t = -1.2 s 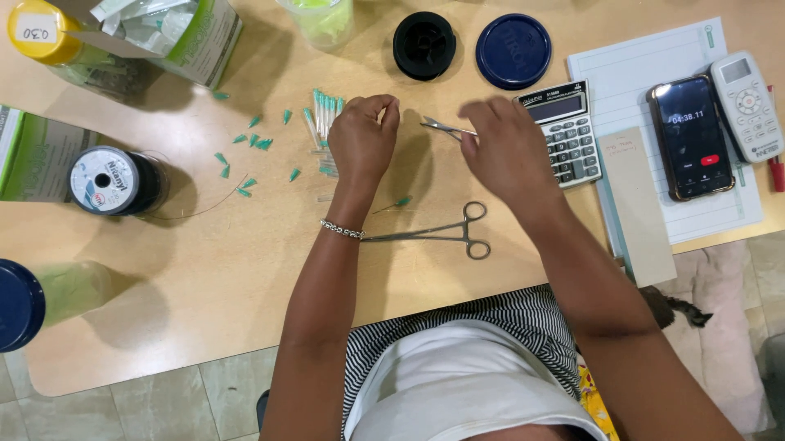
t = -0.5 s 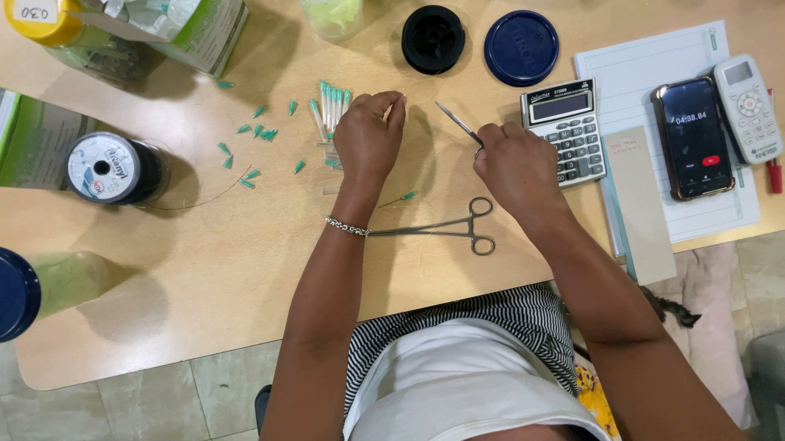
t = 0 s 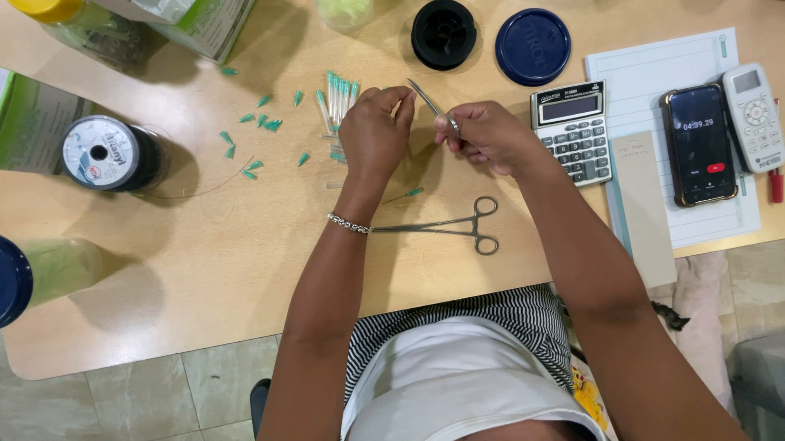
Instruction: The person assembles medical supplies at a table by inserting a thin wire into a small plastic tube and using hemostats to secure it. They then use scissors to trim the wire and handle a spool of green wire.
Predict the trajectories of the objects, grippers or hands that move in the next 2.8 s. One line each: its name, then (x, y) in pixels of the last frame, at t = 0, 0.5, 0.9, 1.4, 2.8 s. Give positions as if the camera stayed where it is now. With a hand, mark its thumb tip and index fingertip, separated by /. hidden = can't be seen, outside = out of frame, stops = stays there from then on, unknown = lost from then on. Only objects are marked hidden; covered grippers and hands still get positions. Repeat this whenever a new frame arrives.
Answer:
small steel scissors: (437, 110) (458, 121) stops
clear plastic needle tube with green hub: (396, 109) (372, 104) stops
thin piece of wire: hidden hidden (432, 251) (435, 133) hidden
left hand: (408, 96)/(410, 95) (430, 106)/(430, 103) (451, 155)/(447, 155) (431, 147)/(438, 138) (412, 181)/(412, 181)
right hand: (434, 119)/(443, 138) (467, 138)/(472, 126) (452, 150)/(452, 144) (406, 179)/(425, 147) unknown

